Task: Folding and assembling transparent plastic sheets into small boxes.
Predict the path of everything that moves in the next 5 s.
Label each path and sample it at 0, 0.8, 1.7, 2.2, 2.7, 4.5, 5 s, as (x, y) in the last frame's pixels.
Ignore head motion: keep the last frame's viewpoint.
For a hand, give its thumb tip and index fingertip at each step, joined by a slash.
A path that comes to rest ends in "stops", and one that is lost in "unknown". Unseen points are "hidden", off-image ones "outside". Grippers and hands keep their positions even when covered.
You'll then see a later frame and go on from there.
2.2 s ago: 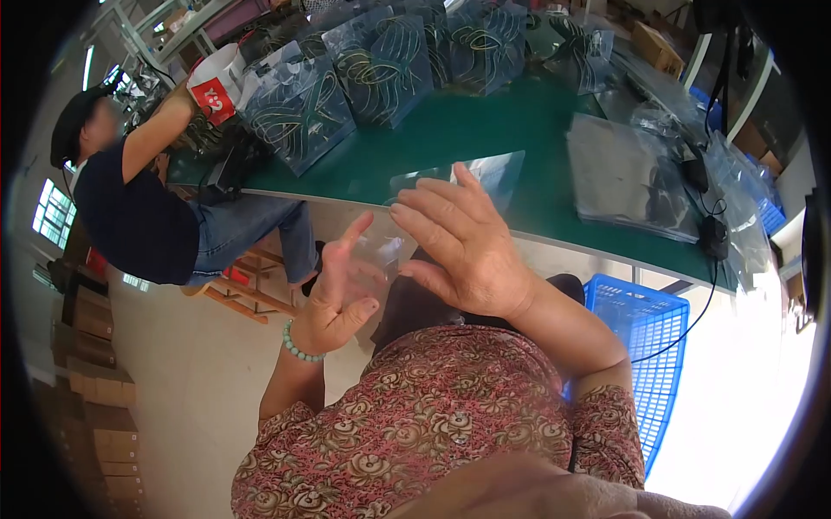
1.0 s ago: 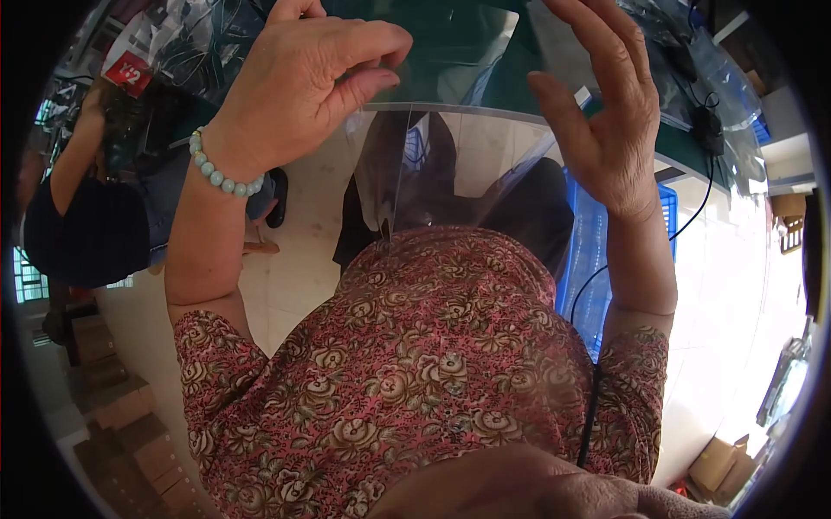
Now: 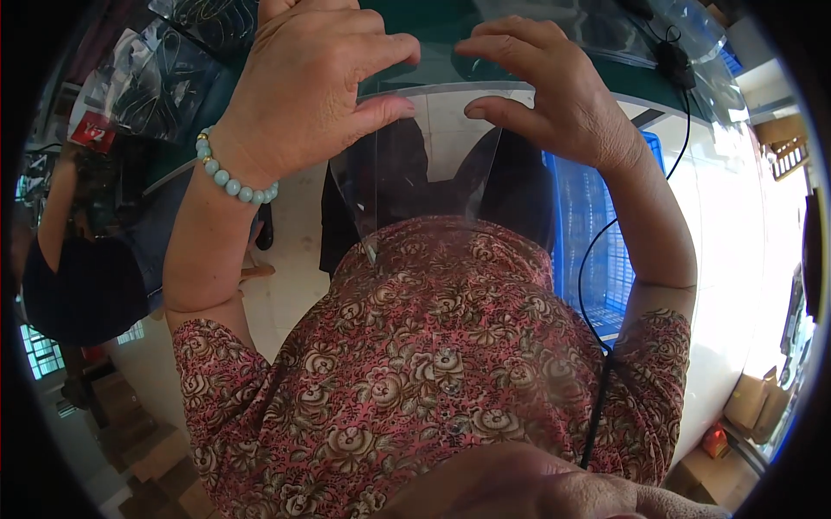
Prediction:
clear plastic folding box: (428, 136) (425, 121) (448, 143) (468, 154) (464, 154) (493, 159) (504, 172)
left hand: (399, 112)/(408, 60) (390, 106)/(372, 103) (330, 178)/(347, 124) (378, 157)/(413, 111) (365, 107)/(375, 39) (428, 145)/(409, 130) (441, 148)/(500, 105)
right hand: (458, 114)/(451, 48) (448, 53)/(449, 53) (583, 91)/(576, 104) (582, 110)/(549, 89) (555, 103)/(569, 75) (572, 167)/(561, 124) (596, 128)/(589, 97)

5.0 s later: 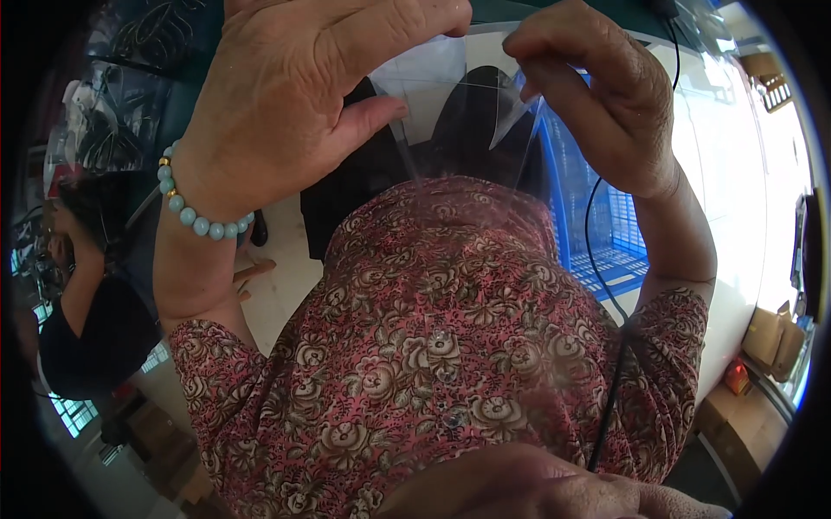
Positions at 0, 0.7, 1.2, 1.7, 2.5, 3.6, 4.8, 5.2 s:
clear plastic folding box: (461, 117) (504, 109) (499, 106) (507, 121) (422, 115) (430, 111) (459, 99) (479, 91)
left hand: (398, 107)/(442, 51) (446, 94)/(451, 24) (451, 113)/(466, 68) (457, 148)/(458, 112) (366, 88)/(399, 37) (379, 122)/(380, 90) (416, 185)/(466, 118) (420, 191)/(466, 169)
right hand: (552, 58)/(536, 27) (564, 78)/(551, 27) (545, 113)/(532, 63) (556, 128)/(556, 111) (516, 60)/(491, 7) (506, 101)/(498, 72) (472, 47)/outside outside/(497, 7)

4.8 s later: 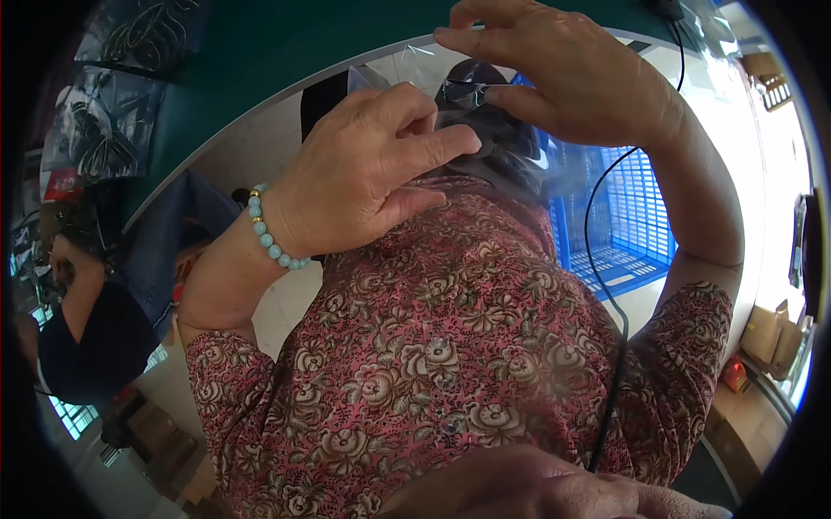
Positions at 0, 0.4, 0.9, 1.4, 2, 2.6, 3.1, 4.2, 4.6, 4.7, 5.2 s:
clear plastic folding box: (474, 123) (494, 117) (466, 118) (486, 145) (476, 41) (427, 97) (409, 114) (433, 182) (416, 127) (415, 136) (401, 144)
left hand: (428, 199)/(480, 141) (435, 215)/(481, 201) (401, 93)/(440, 59) (368, 125)/(378, 126) (523, 75)/outside (509, 15)/outside (464, 105)/outside (493, 250)/(490, 250) (472, 88)/(471, 56) (475, 94)/(474, 57) (475, 96)/(450, 39)
right hand: (489, 72)/(446, 16) outside/(513, 19) (512, 22)/(500, 32) outside outside (593, 152)/(578, 118) (563, 119)/(642, 19) (551, 34)/(522, 45) (556, 10)/(544, 10) (541, 15)/outside (525, 39)/(503, 64)

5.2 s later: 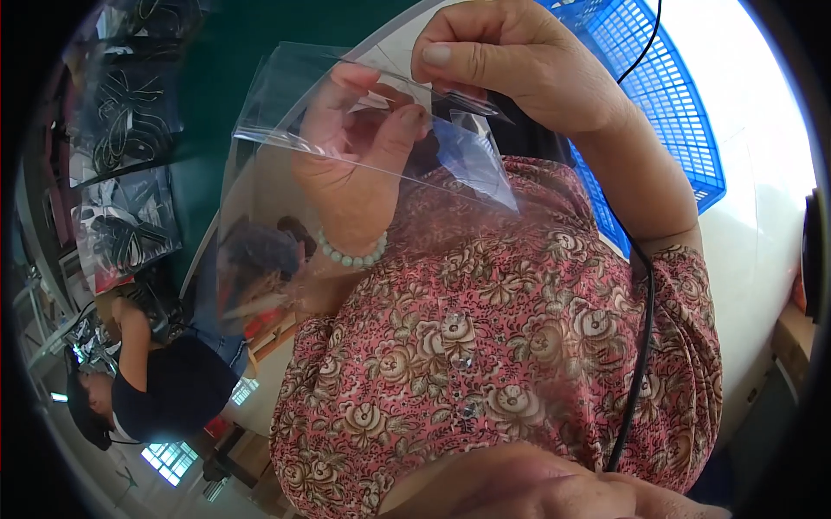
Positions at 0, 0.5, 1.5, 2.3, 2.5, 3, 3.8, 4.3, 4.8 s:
clear plastic folding box: (357, 188) (351, 196) (340, 192) (353, 181) (357, 183) (353, 172) (353, 183) stops
left hand: (412, 113)/(368, 70) (402, 123)/(403, 119) (385, 137)/(398, 96) (416, 134)/(408, 89) (425, 132)/(419, 82) (422, 120)/(423, 85) (436, 122)/(428, 80) (433, 122)/(432, 72) (413, 129)/(394, 82)
right hand: (422, 49)/(419, 77) (397, 74)/(401, 104) (388, 104)/(383, 93) (415, 125)/(393, 78) (426, 127)/(409, 82) (424, 93)/(408, 81) (429, 103)/(419, 75) (432, 109)/(425, 99) (440, 95)/(422, 102)

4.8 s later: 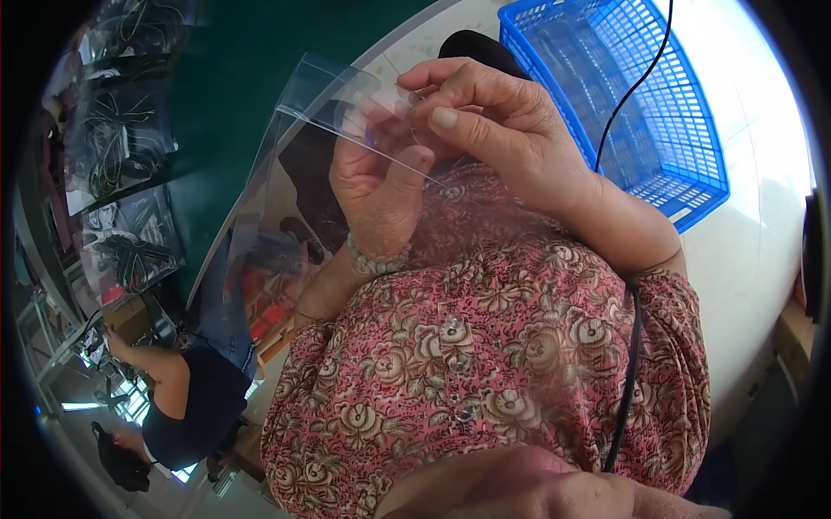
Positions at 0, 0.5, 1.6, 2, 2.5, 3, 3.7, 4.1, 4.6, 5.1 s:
clear plastic folding box: (357, 195) (366, 190) (704, 189) (595, 104) (593, 143) (588, 118) hidden hidden hidden hidden
left hand: (412, 148)/(391, 98) (433, 167)/(428, 149) (375, 151)/(395, 139) (380, 192)/(395, 177) (396, 219)/(410, 205) (399, 217)/(413, 204) outside outside outside outside
right hand: (439, 115)/(421, 121) (459, 85)/(430, 101) (733, 200)/(729, 175) (644, 132)/(633, 123) (645, 135)/(630, 146) (652, 132)/(637, 131) outside outside outside outside

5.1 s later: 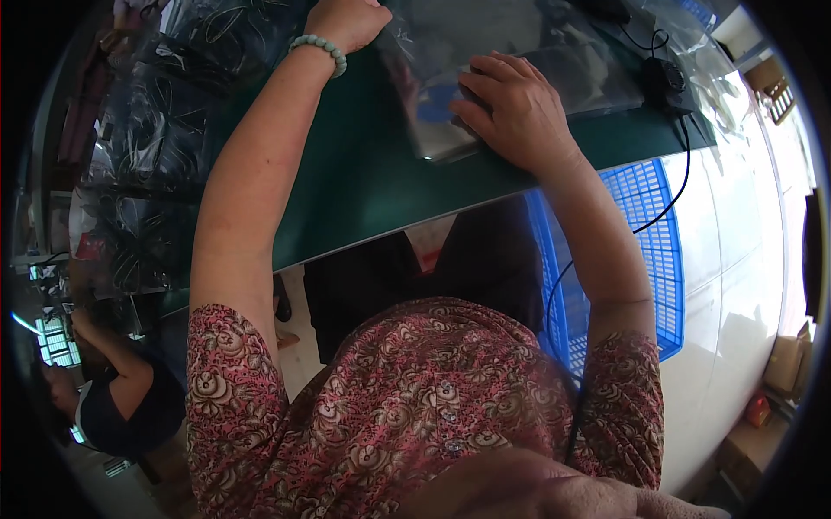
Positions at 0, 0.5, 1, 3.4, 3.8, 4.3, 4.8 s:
flat clear plastic sheet: (487, 58) (499, 56) (429, 5) (286, 184) (302, 164) (290, 117) (315, 143)
left hand: (379, 18)/(368, 12) (417, 10)/(415, 16) (146, 33)/outside (263, 160)/(260, 137) (319, 158)/(314, 137) (306, 146)/(302, 136) (333, 167)/(325, 160)
right hand: (463, 103)/(469, 75) (489, 73)/(490, 64) (559, 2)/outside (402, 152)/(383, 145) (389, 132)/(369, 112) (394, 115)/(381, 95) (404, 136)/(388, 127)

